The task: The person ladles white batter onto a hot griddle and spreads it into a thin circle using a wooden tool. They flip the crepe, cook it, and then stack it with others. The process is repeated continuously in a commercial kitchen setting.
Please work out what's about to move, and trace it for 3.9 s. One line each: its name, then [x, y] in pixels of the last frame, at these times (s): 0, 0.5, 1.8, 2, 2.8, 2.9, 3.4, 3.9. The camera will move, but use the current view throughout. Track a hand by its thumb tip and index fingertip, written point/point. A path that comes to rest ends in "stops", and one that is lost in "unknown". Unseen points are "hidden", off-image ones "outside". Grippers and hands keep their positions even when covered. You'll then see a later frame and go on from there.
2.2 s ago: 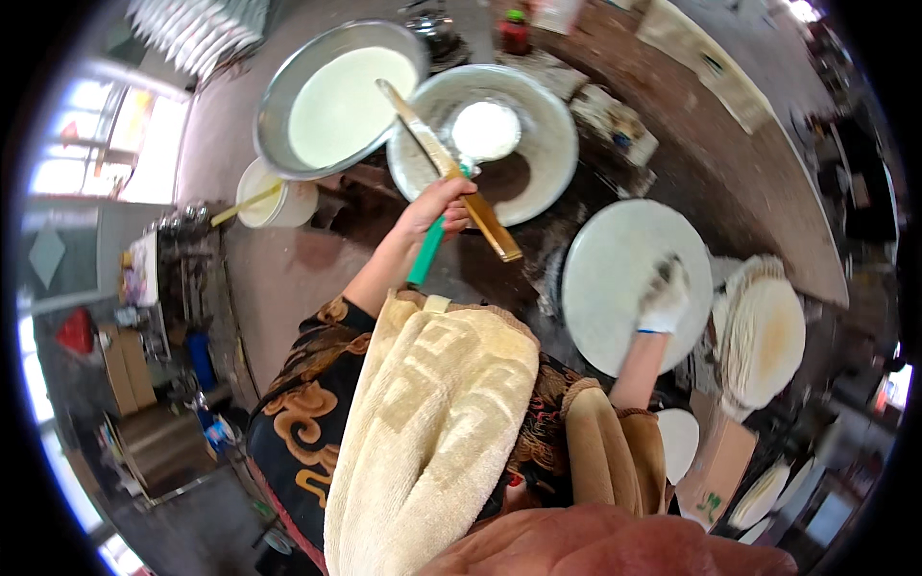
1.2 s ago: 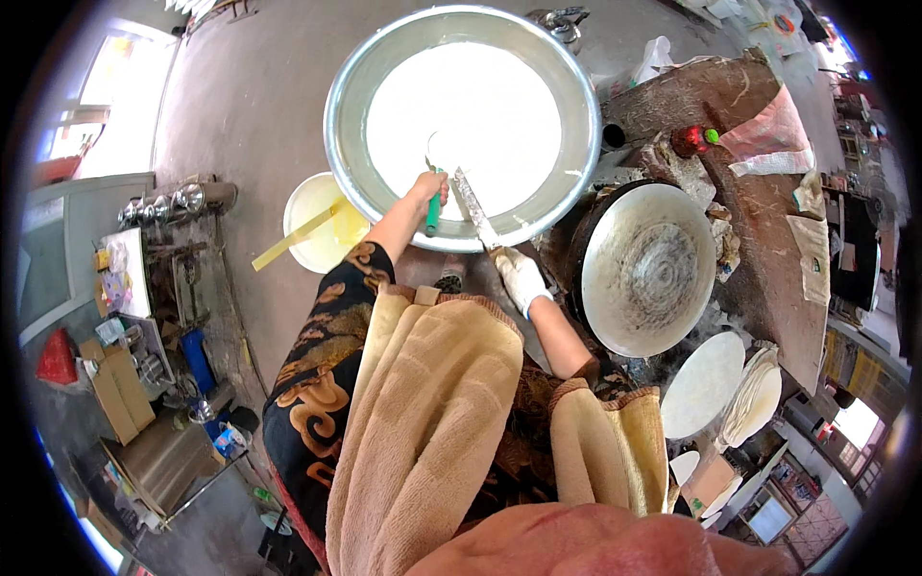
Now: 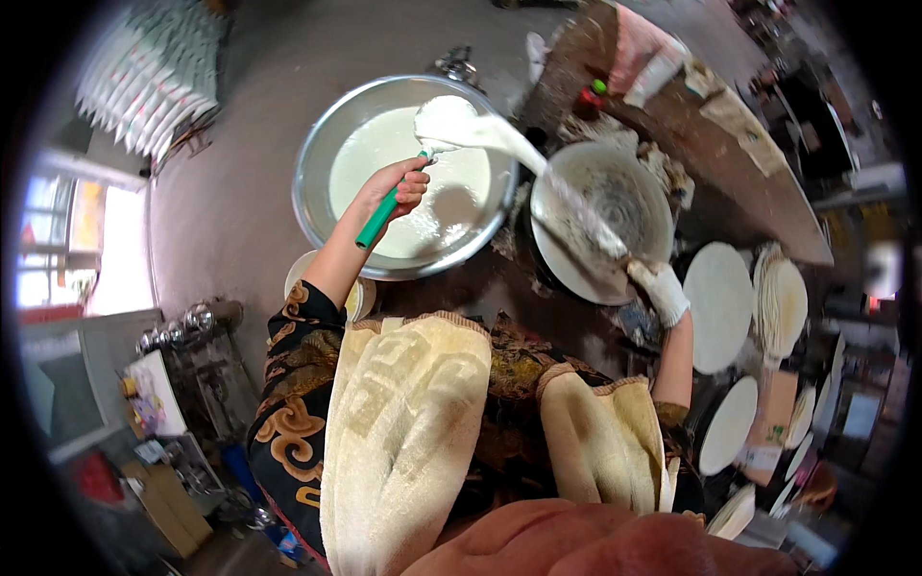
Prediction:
metal ladle with green handle: [425, 156] [603, 184] [601, 167] [582, 153] [529, 187] [517, 190] [495, 231] [517, 287]
long flat wooden spreader: [585, 216] [663, 293] [632, 262] [623, 211] [598, 209] [626, 224] [629, 207] [596, 172]
left hand: [426, 159]/[423, 167] [596, 186]/[593, 190] [575, 168]/[601, 158] [556, 162]/[580, 148] [511, 208]/[525, 182] [502, 215]/[513, 188] [483, 254]/[489, 228] [491, 299]/[515, 280]
right hand: [627, 259]/[619, 255] [650, 360]/[649, 353] [614, 290]/[614, 284] [610, 270]/[601, 272] [625, 269]/[618, 268] [648, 262]/[639, 260] [654, 239]/[645, 237] [642, 217]/[637, 219]

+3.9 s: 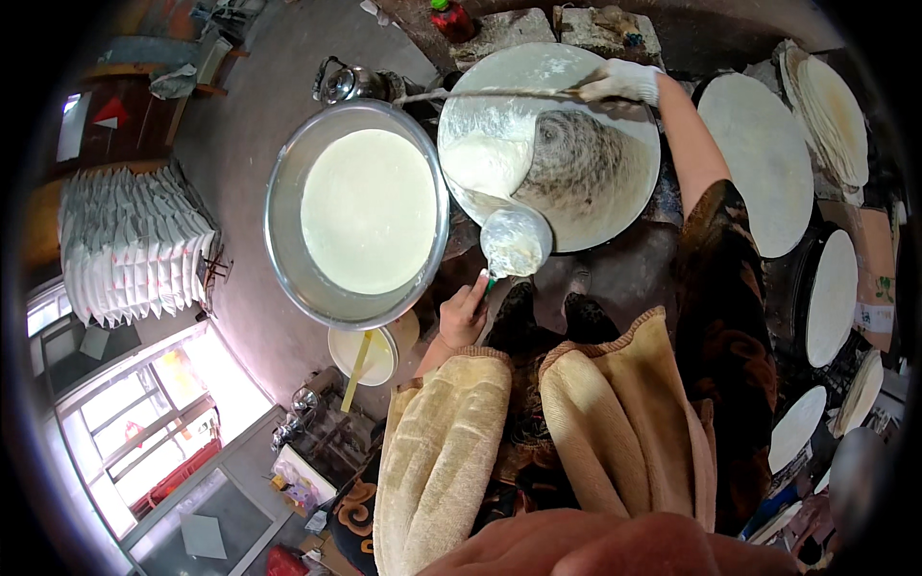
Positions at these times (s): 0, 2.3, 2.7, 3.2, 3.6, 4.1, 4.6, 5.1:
metal ladle with green handle: [496, 274] [369, 304] [360, 294] [379, 279] [400, 269] [410, 262] [457, 261] [477, 249]
long flat wooden spreader: [504, 94] [565, 194] [557, 209] [590, 206] [583, 198] [624, 143] [608, 134] [636, 158]
left hand: [479, 297]/[483, 272] [372, 287]/[369, 303] [364, 286]/[362, 305] [383, 278]/[378, 302] [401, 273]/[398, 295] [412, 268]/[417, 265] [457, 268]/[447, 289] [486, 253]/[477, 266]
right hand: [591, 107]/[594, 109] [588, 264]/[602, 257] [586, 270]/[597, 261] [622, 264]/[632, 256] [635, 259]/[640, 251] [663, 215]/[669, 205] [608, 193]/[602, 183] [632, 206]/[629, 192]

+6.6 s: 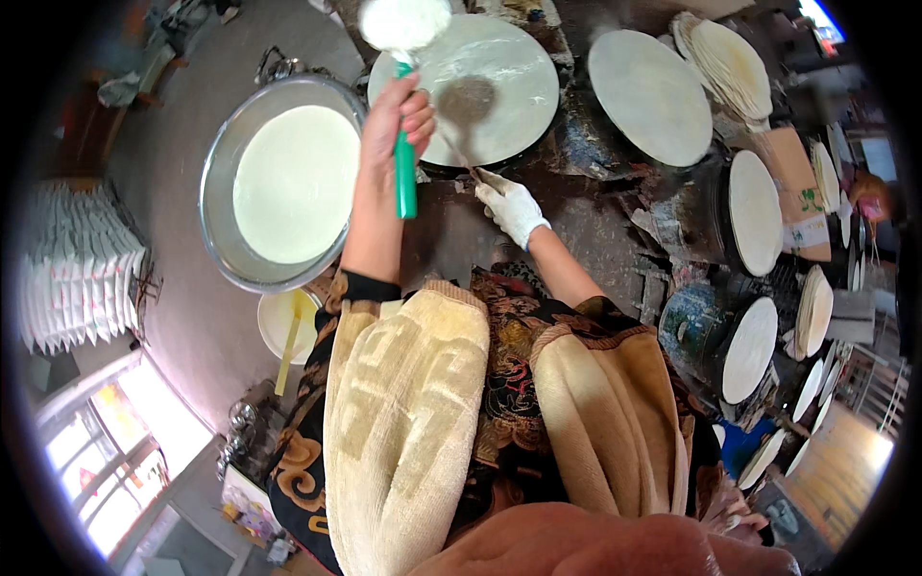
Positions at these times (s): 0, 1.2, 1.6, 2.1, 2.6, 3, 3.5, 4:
metal ladle with green handle: [405, 69] [728, 278] [711, 290] [715, 308] [716, 308] [697, 283] [671, 247] [676, 168]
long flat wooden spreader: [455, 150] [704, 292] [709, 290] [711, 308] [712, 306] [692, 282] [665, 251] [669, 170]
left hand: [409, 72]/[407, 86] [715, 289]/[716, 289] [714, 287]/[711, 292] [715, 304]/[709, 308] [711, 307]/[698, 309] [694, 288]/[680, 296] [667, 253]/[654, 270] [671, 175]/[662, 186]
right hand: [484, 184]/[483, 172] [672, 345]/[658, 343] [671, 413]/[671, 408] [701, 403]/[704, 401] [669, 417]/[668, 420] [655, 390]/[650, 395] [720, 219]/[735, 212] [717, 207]/[730, 199]

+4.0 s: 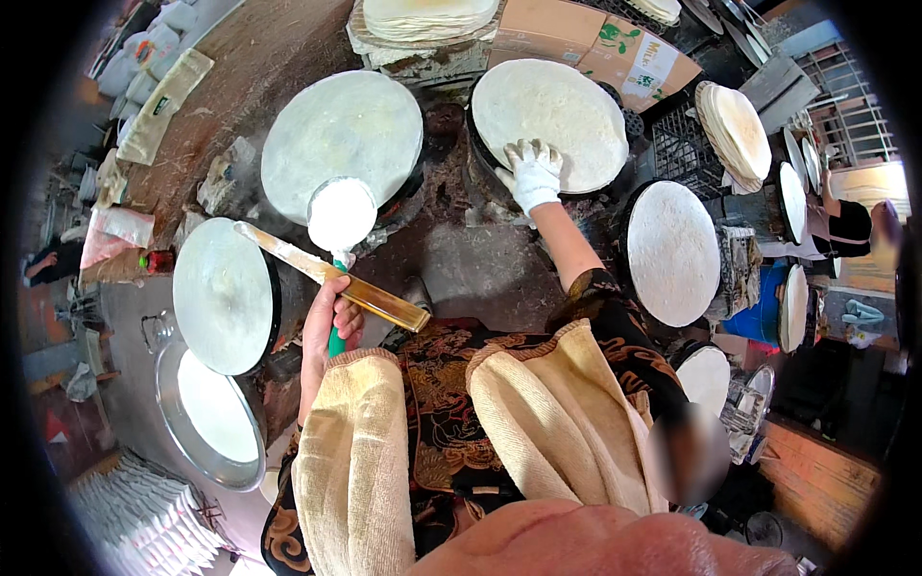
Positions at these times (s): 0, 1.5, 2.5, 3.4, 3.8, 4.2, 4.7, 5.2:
metal ladle with green handle: [340, 264] [297, 199] [297, 170] [381, 111] [565, 128] [602, 146] [597, 110] [568, 87]
long flat wooden spreader: [333, 278] [288, 206] [294, 183] [582, 59] [618, 185] [621, 183] [609, 192] [591, 125]
thin round crepe: [549, 124] outside [436, 4] stops
left hand: [342, 275]/[333, 306] [305, 205]/[295, 232] [300, 178]/[306, 168] [396, 124]/[409, 118] [571, 146]/[568, 149] [607, 152]/[605, 151] [584, 119]/[594, 111] [545, 91]/[573, 85]
right hand: [504, 170]/[513, 147] outside outside/[499, 7] [521, 157]/[509, 163] [596, 242]/[583, 237] [613, 238]/[595, 236] [589, 247]/[591, 246] [560, 164]/[562, 169]

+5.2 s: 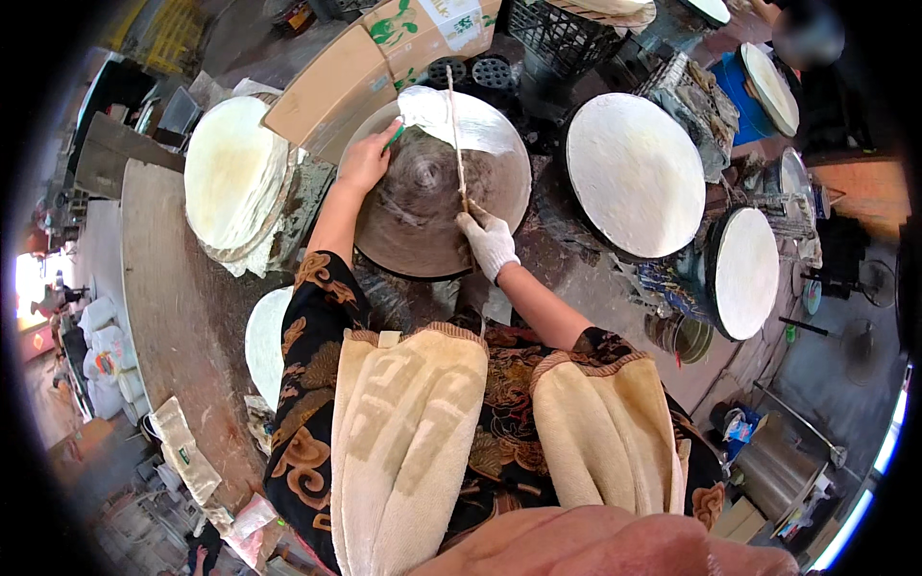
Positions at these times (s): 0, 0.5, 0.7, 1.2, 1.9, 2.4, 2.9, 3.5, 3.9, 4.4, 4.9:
metal ladle with green handle: [402, 125] [370, 143] [354, 165] [340, 197] [361, 272] [401, 309] [325, 345] [306, 378] [313, 385] [308, 373] [295, 415]
long flat wooden spreader: [457, 144] [429, 154] [501, 152] [467, 158] [429, 131] [400, 136] [395, 203] [436, 199] [452, 205] [476, 214] [417, 267]
left hand: [389, 150]/[404, 120] [363, 171]/[365, 139] [349, 193]/[348, 163] [346, 227]/[335, 198] [377, 297]/[354, 279] [416, 329]/[394, 315] [350, 334]/[335, 334] [311, 378]/[327, 384] [316, 387]/[335, 393] [316, 381]/[328, 378] [302, 428]/[296, 407]
right hand: [468, 217]/[474, 206] [465, 226]/[468, 215] [516, 202]/[514, 196] [498, 182]/[495, 176] [487, 135]/[481, 137] [456, 128]/[453, 130] [459, 147]/[457, 148] [507, 137]/[499, 139] [509, 127]/[500, 132] [554, 140]/[553, 138] [484, 310]/[483, 302]

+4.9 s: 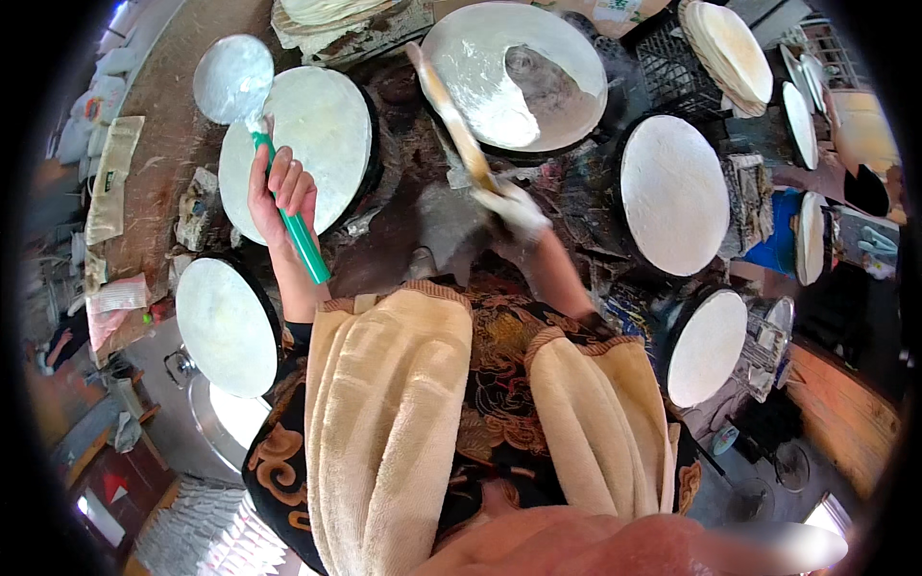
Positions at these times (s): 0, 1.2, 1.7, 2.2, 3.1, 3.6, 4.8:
metal ladle with green handle: [261, 137] [309, 126] [336, 120] [368, 111] [418, 139] [423, 132] [490, 96]
long flat wooden spreader: [452, 122] [501, 111] [530, 115] [587, 107] [576, 101] [568, 83] [520, 96]
left hand: [256, 156]/[269, 129] [309, 146]/[320, 128] [334, 141]/[351, 104] [363, 131]/[385, 99] [420, 146]/[410, 166] [422, 131]/[411, 160] [488, 94]/[491, 98]
right hand: [484, 196]/[483, 194] [547, 168]/[555, 167] [573, 175]/[581, 174] [598, 154]/[606, 153] [571, 135]/[567, 127] [575, 123]/[573, 112] [529, 175]/[529, 164]

